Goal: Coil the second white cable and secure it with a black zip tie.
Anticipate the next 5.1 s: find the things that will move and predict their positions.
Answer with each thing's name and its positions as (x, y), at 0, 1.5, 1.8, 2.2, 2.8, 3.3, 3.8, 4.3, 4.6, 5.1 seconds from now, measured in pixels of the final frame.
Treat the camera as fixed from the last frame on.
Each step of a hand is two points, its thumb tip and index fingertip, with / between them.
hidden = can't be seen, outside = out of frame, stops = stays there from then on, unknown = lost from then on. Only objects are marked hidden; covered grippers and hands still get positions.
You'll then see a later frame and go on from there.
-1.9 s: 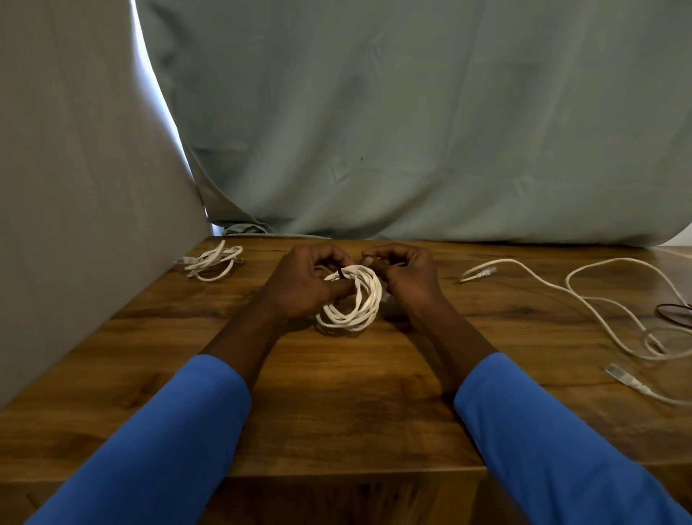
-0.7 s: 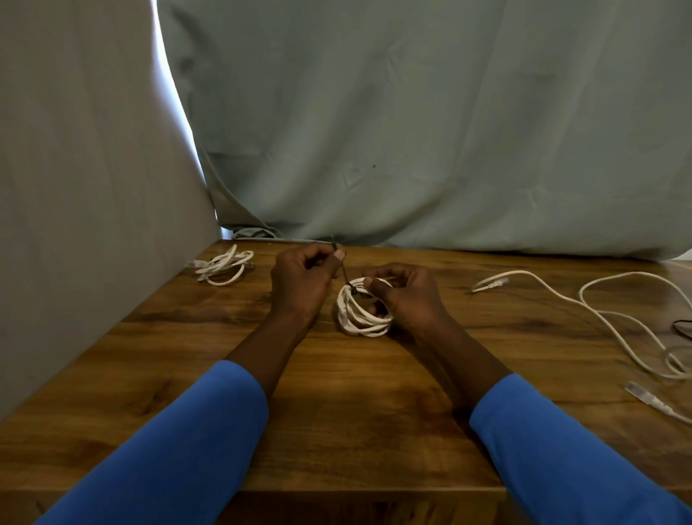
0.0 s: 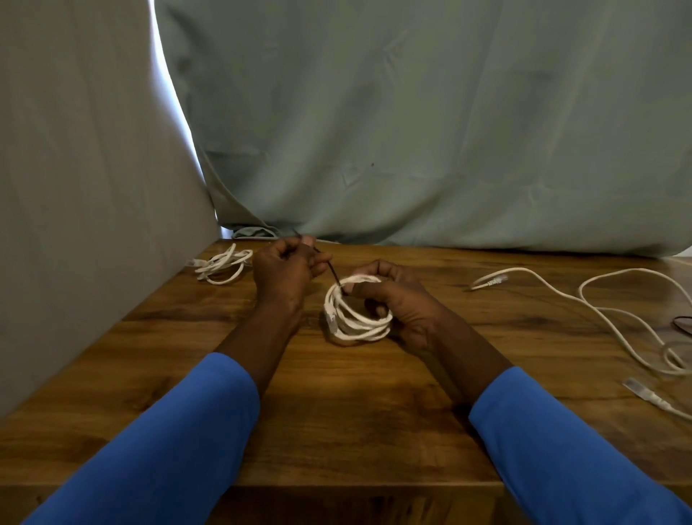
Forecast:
coiled white cable: (357, 308) (351, 299) (371, 295) (363, 296) (362, 300) (381, 321) (384, 322) (360, 297) (366, 301) (366, 306)
black zip tie: (330, 266) (329, 241) (363, 255) (343, 265) (353, 273) (374, 286) (386, 277) (349, 247) (361, 273) (359, 280)
left hand: (308, 240)/(312, 241) (315, 221)/(320, 222) (375, 284)/(374, 275) (363, 305)/(355, 294) (364, 292)/(353, 267) (390, 312)/(393, 295) (379, 275)/(390, 297) (352, 252)/(353, 254) (359, 265)/(361, 261) (367, 289)/(364, 274)
right hand: (343, 293)/(353, 282) (357, 283)/(350, 273) (363, 275)/(364, 266) (371, 262)/(357, 273) (374, 277)/(371, 263) (386, 261)/(387, 247) (387, 253)/(389, 241) (360, 271)/(352, 264) (366, 274)/(359, 276) (371, 278)/(365, 283)

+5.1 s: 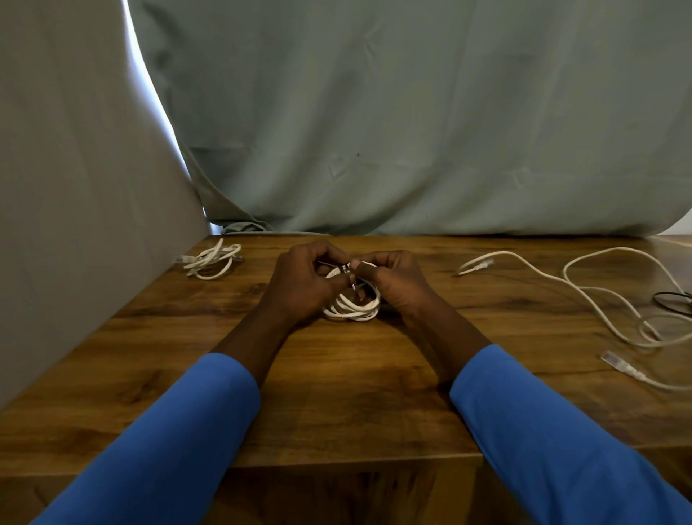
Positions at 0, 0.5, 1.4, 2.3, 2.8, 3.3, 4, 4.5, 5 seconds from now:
left hand: (353, 277)/(350, 263) (353, 280)/(354, 261) (354, 296)/(351, 272) (356, 284)/(353, 262) (355, 287)/(355, 264) (353, 289)/(354, 265) (350, 283)/(349, 250) (352, 280)/(352, 252) (346, 272)/(351, 263)
right hand: (357, 266)/(351, 271) (365, 280)/(354, 282) (359, 278)/(360, 278) (364, 265)/(356, 267) (359, 269)/(356, 271) (359, 271)/(359, 270) (350, 267)/(345, 272) stops

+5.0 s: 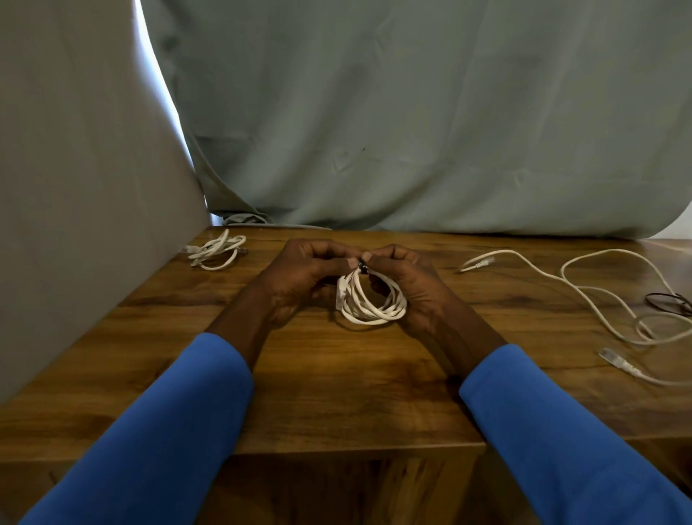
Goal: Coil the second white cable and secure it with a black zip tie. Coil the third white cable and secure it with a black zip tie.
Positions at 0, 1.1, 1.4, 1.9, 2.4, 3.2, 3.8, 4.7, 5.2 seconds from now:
coiled white cable: (370, 297) (355, 283) (357, 279) (358, 277) (366, 280) (356, 286) (351, 281) (290, 258) (293, 256)
black zip tie: (363, 266) (354, 256) (354, 251) (358, 246) (362, 251) (352, 259) (356, 253) (283, 250) (290, 249)
left hand: (354, 266)/(360, 258) (346, 249)/(349, 252) (343, 247)/(349, 247) (344, 248)/(350, 241) (354, 255)/(354, 240) (342, 262)/(343, 257) (345, 246)/(341, 238) (280, 235)/(262, 237) (431, 249)/(420, 255)
right hand: (360, 261)/(369, 263) (354, 265)/(354, 252) (356, 265)/(368, 246) (359, 259)/(364, 247) (360, 258)/(365, 245) (354, 267)/(347, 247) (355, 263)/(352, 249) (336, 275)/(330, 281) (401, 281)/(393, 282)

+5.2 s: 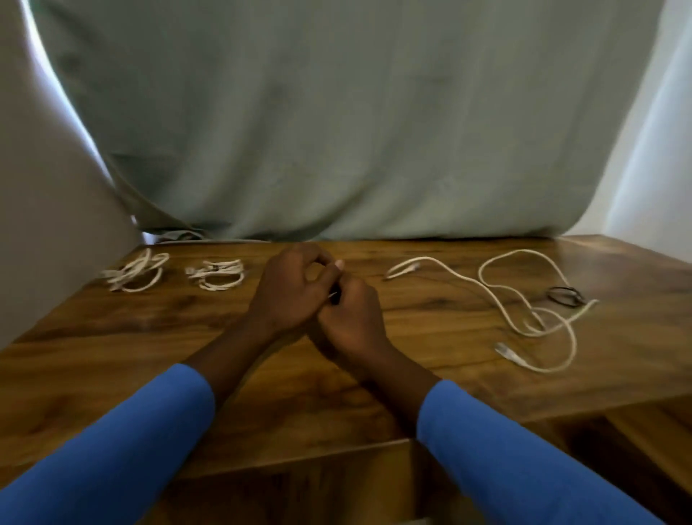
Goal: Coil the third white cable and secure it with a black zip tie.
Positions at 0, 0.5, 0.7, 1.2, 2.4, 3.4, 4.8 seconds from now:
white network cable: (517, 300) (517, 300) (521, 294) (483, 286) (465, 282) (336, 262) (360, 255)
looped black zip tie: (566, 296) (566, 296) (566, 296) (566, 296) (534, 325) (538, 297) (450, 315)
left hand: (343, 263)/(337, 268) (414, 321)/(409, 307) (411, 317)/(408, 304) (397, 278)/(399, 263) (460, 354)/(447, 321) (281, 253)/(289, 283) (308, 262)/(313, 250)
right hand: (318, 295)/(314, 296) (502, 379)/(505, 359) (509, 364)/(513, 345) (402, 262)/(406, 256) (540, 328)/(537, 318) (528, 302)/(531, 291) (331, 272)/(332, 240)

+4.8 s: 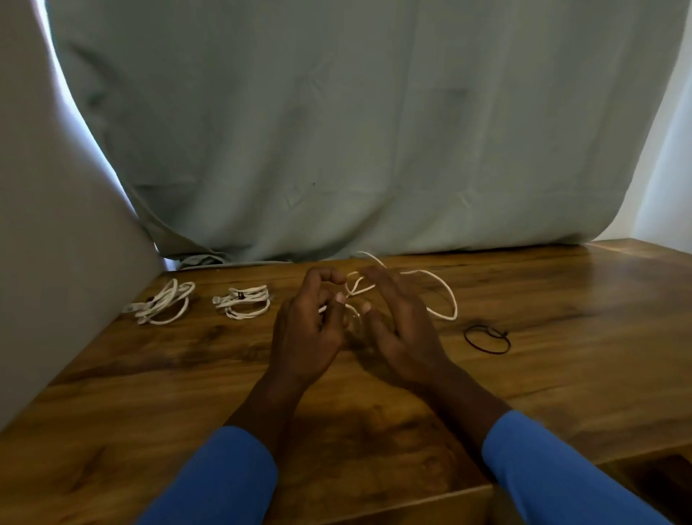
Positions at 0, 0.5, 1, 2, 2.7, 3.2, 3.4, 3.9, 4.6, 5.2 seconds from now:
white network cable: (395, 281) (400, 278) (368, 242) (322, 293) (331, 311) (336, 337) (355, 334) (338, 331) (333, 321) (358, 307)
left hand: (339, 291)/(344, 278) (358, 239)/(359, 261) (371, 267)/(380, 261) (308, 224)/(294, 249) (317, 228)/(307, 248) (317, 233)/(327, 260) (364, 266)/(369, 278) (352, 280)/(358, 279) (356, 282)/(363, 295) (371, 296)/(364, 305)
right hand: (365, 301)/(362, 266) (366, 266)/(382, 311) (376, 180)/(354, 169) (339, 275)/(343, 305) (344, 312)/(325, 315) (342, 260)/(366, 297) (377, 244)/(399, 276) (383, 250)/(380, 281) (396, 232)/(395, 252) (376, 258)/(377, 280)

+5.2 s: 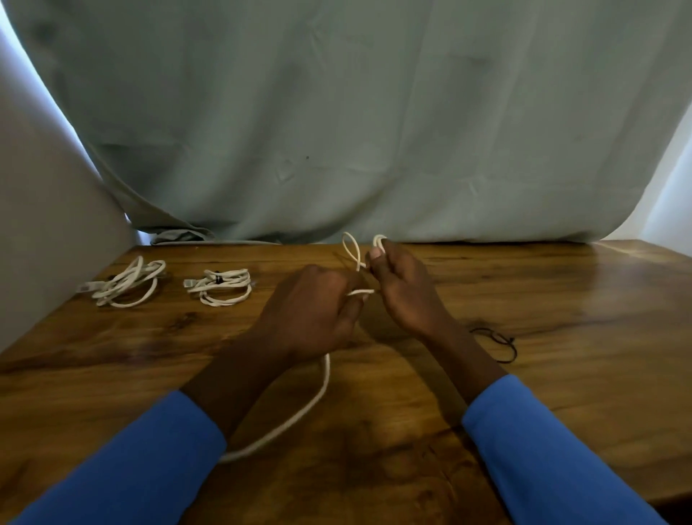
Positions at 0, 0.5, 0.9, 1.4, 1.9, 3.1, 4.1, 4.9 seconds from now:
white network cable: (348, 303) (328, 298) (349, 285) (352, 289) (345, 281) (362, 262) (378, 272) (316, 288)
left hand: (365, 292)/(356, 303) (352, 274)/(351, 254) (350, 272)/(358, 276) (347, 266)/(352, 295) (324, 250)/(326, 266) (338, 272)/(330, 250) (377, 292)/(376, 295) (314, 240)/(291, 278)
right hand: (373, 248)/(372, 272) (352, 260)/(365, 294) (382, 236)/(401, 270) (380, 243)/(395, 273) (370, 231)/(386, 268) (393, 222)/(406, 256) (384, 248)/(379, 270) (319, 272)/(314, 309)

